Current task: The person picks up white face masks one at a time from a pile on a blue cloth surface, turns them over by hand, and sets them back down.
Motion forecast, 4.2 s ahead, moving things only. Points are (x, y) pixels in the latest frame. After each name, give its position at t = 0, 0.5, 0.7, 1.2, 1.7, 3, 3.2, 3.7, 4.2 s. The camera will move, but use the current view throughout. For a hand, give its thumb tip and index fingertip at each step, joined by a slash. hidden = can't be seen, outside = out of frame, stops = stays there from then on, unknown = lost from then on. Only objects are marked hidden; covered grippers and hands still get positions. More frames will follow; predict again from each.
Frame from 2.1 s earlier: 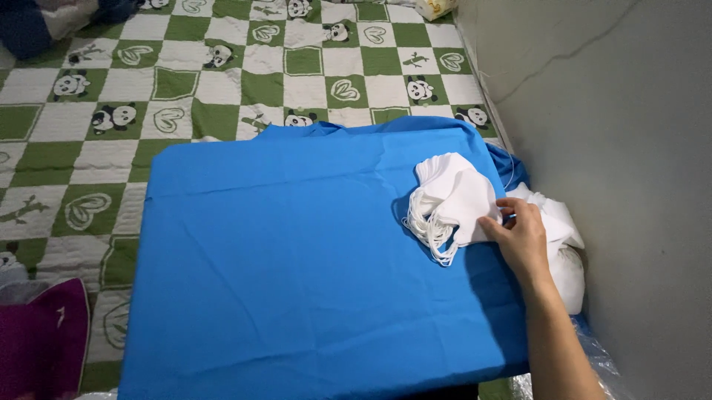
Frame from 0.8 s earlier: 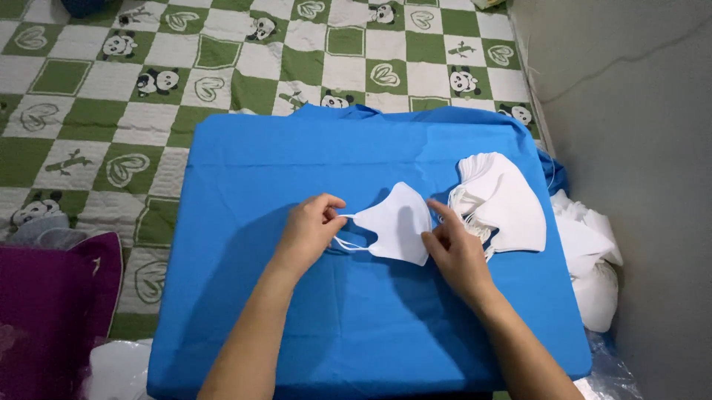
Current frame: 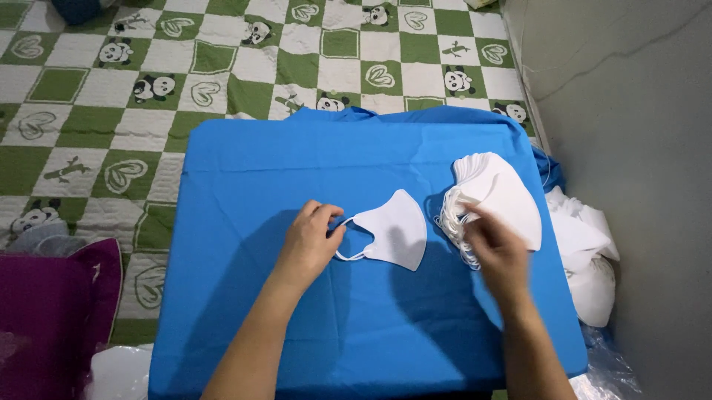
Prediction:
white face mask: (511, 207) (504, 208) (503, 209) (510, 215) (419, 224) (393, 229) stops
left hand: (340, 228)/(339, 214) (338, 217)/(333, 206) (338, 217)/(334, 207) (360, 219)/(356, 198) (380, 262)/(375, 203) (338, 228)/(338, 215) (342, 219)/(338, 210) stops
right hand: (468, 228)/(466, 205) (514, 221)/(535, 200) (513, 221)/(536, 205) (539, 223)/(541, 222) (451, 237)/(453, 225) (438, 229)/(432, 213) (512, 210)/(517, 192) (513, 219)/(536, 197) (510, 221)/(527, 203)

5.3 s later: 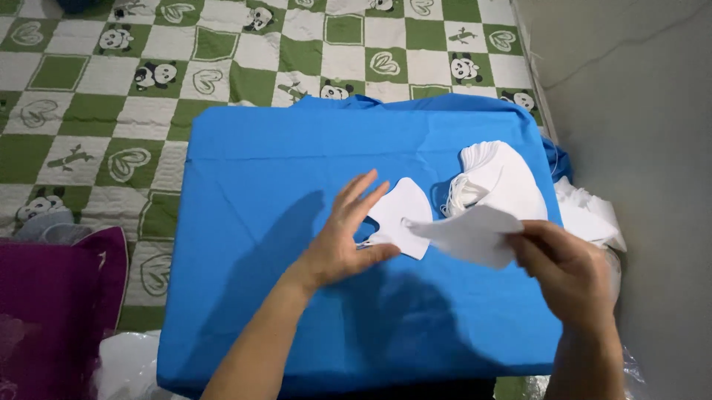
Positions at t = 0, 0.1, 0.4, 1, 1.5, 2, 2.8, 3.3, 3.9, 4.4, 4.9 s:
white face mask: (473, 236) (441, 235) (412, 214) (398, 220) (402, 222) (402, 222) hidden hidden hidden hidden hidden
white face mask: (516, 196) (516, 196) (516, 196) (516, 196) (516, 196) (515, 206) (408, 217) (400, 222) stops
left hand: (395, 248)/(388, 186) (397, 259)/(393, 192) (362, 217)/(365, 195) (350, 224)/(352, 206) (348, 219)/(350, 205) (354, 209)/(354, 191) (358, 216)/(357, 188) (349, 223)/(352, 206) (352, 215)/(348, 202) stops
right hand: (515, 240)/(511, 231) (485, 240)/(478, 225) (445, 221)/(451, 187) (431, 223)/(425, 201) (439, 224)/(437, 204) (528, 220)/(553, 190) (442, 229)/(449, 192) (425, 235)/(421, 213) (523, 195)/(543, 176) (513, 196)/(535, 179) (512, 194)/(529, 184)

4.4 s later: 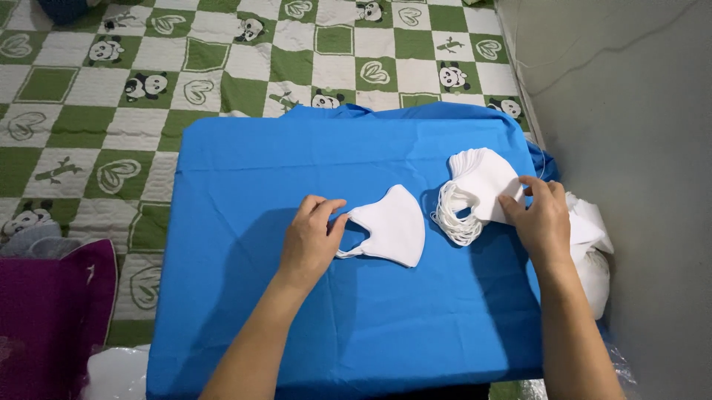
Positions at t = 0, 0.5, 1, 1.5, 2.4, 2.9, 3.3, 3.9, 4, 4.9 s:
white face mask: (492, 189) (491, 189) (497, 195) (432, 223) (391, 224) (390, 223) (390, 223) (390, 223) (390, 223) hidden
white face mask: hidden hidden hidden (494, 185) (494, 185) (493, 187) (491, 187) (448, 216) (423, 230) (391, 225)
left hand: (342, 215)/(342, 204) (343, 216)/(342, 205) (353, 220)/(355, 203) (381, 245)/(373, 194) (341, 228)/(343, 211) (346, 224)/(339, 206) (348, 224)/(339, 205) (381, 245)/(364, 185) (386, 258)/(368, 187) (342, 228)/(343, 207)
right hand: (503, 198)/(524, 181) (502, 196)/(518, 186) (512, 200)/(527, 179) (483, 223)/(484, 192) (417, 230)/(408, 215) (506, 203)/(520, 189) (500, 204)/(521, 196) (474, 240)/(473, 206) (459, 248)/(453, 218) (416, 236)/(409, 219)

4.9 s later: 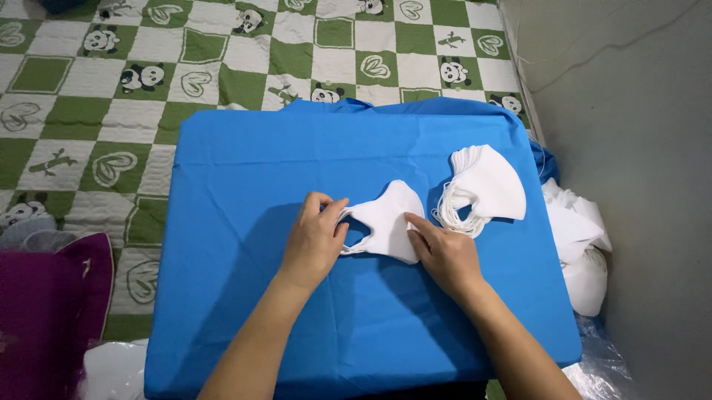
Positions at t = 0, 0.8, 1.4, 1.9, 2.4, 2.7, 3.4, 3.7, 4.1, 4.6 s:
left hand: (341, 225)/(342, 203) (346, 220)/(338, 202) (342, 221)/(337, 199) (342, 223)/(337, 200) (347, 215)/(347, 195) (354, 216)/(358, 196) (354, 217)/(357, 199) (355, 217)/(357, 200) (356, 217)/(359, 201) (362, 219)/(362, 198)
right hand: (415, 234)/(409, 216) (505, 197)/(522, 176) (493, 201)/(507, 183) (501, 204)/(528, 170) (518, 195)/(532, 174) (516, 198)/(529, 180) (520, 203)/(525, 185) (518, 202)/(528, 187) (519, 203)/(525, 193) (537, 206)/(540, 201)

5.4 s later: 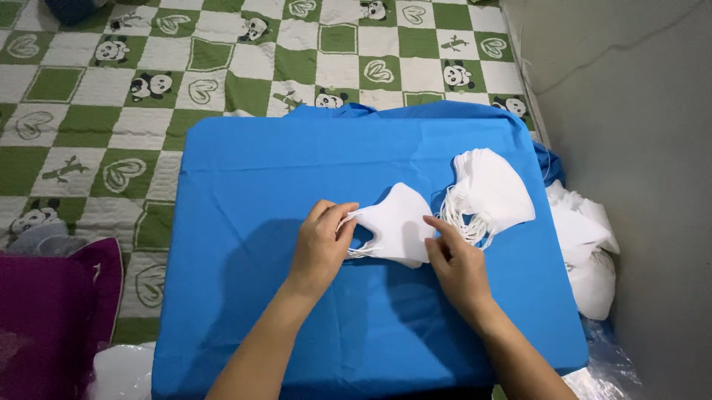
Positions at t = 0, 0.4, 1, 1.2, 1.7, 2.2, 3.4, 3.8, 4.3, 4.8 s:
white face mask: (497, 193) (497, 193) (497, 193) (497, 193) (495, 189) (484, 208) (396, 223) stops
left hand: (352, 221)/(355, 204) (342, 226)/(344, 206) (356, 224)/(349, 199) (354, 223)/(354, 194) (362, 227)/(367, 196) (384, 240)/(376, 190) (348, 219)/(353, 205) (343, 230)/(346, 210) (352, 217)/(346, 199) (350, 213)/(349, 199)
right hand: (432, 241)/(428, 219) (422, 243)/(415, 222) (514, 209)/(535, 180) (509, 208)/(542, 178) (508, 206)/(531, 187) (515, 211)/(514, 204) (424, 245)/(419, 219) (425, 245)/(419, 219) (508, 202)/(528, 184) (507, 200)/(533, 181)

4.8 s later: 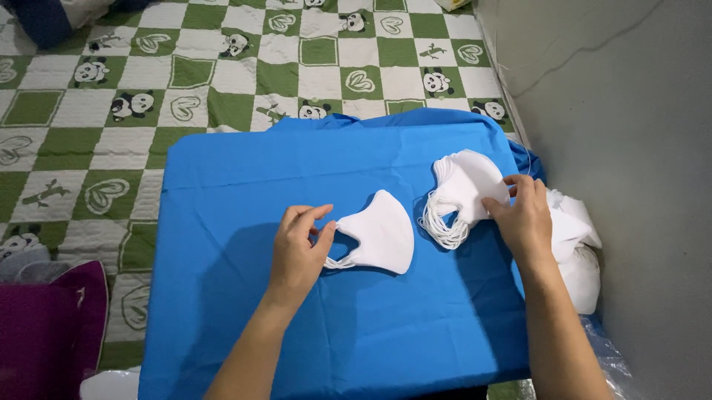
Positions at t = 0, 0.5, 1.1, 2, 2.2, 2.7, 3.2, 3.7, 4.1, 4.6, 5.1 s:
white face mask: (476, 187) (477, 186) (443, 221) (381, 232) (380, 232) (382, 232) (382, 232) (382, 232) hidden hidden hidden
white face mask: hidden hidden (475, 188) (475, 188) (475, 188) (475, 188) (475, 189) (440, 218) (384, 227) (379, 233) (381, 233)
left hand: (332, 224)/(330, 209) (336, 225)/(336, 208) (370, 261)/(355, 199) (329, 242)/(328, 219) (323, 241)/(328, 221) (335, 231)/(328, 212) (334, 230)/(327, 212) (362, 254)/(347, 195) (336, 229)/(336, 205) (332, 237)/(327, 217) (338, 240)/(327, 217)
right hand: (486, 202)/(510, 182) (512, 188)/(512, 185) (486, 227)/(488, 220) (412, 241)/(402, 220) (410, 241)/(398, 222) (492, 201)/(499, 180) (489, 201)/(505, 179) (481, 229)/(480, 222) (419, 239)/(420, 206) (408, 246)/(398, 224) (443, 224)/(439, 203)

